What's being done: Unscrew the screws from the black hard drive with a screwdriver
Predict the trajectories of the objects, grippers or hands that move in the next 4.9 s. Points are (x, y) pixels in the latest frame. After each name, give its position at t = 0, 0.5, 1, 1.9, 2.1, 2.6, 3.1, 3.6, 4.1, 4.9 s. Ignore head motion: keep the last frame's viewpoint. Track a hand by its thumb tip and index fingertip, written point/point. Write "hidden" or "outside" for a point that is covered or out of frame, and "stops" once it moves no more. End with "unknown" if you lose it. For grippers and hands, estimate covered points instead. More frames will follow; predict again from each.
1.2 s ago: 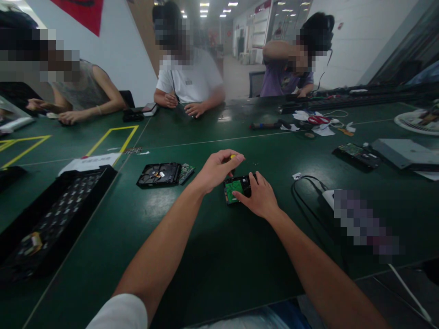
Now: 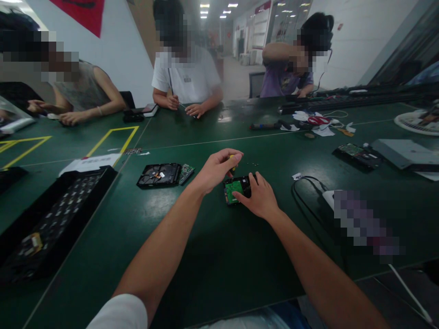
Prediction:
left hand: (241, 155)/(244, 157) (235, 152)/(241, 156) (244, 158)/(244, 160) (241, 153)/(242, 159) (242, 155)/(245, 158) (237, 153)/(240, 158) (239, 152)/(241, 158) (237, 154)/(240, 157) (240, 152)/(242, 159) (234, 150)/(240, 158)

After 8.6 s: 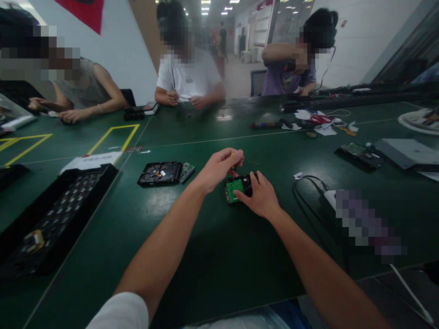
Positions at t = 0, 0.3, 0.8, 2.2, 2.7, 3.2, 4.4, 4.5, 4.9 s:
yellow and black screwdriver: (233, 168) (234, 166) (234, 166) (236, 162) (232, 167) (232, 168) (233, 163) (234, 162) (234, 159)

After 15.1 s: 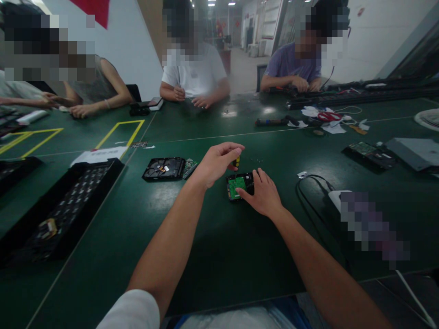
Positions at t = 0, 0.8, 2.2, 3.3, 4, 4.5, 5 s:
left hand: (243, 149)/(246, 150) (242, 150)/(245, 153) (236, 147)/(241, 149) (239, 148)/(244, 147) (238, 146)/(237, 146) (235, 145)/(241, 144) (243, 147)/(243, 150)
right hand: (238, 188)/(254, 169) (238, 187)/(254, 170) (238, 188)/(254, 170) (241, 182)/(258, 167) (244, 178)/(259, 164) stops

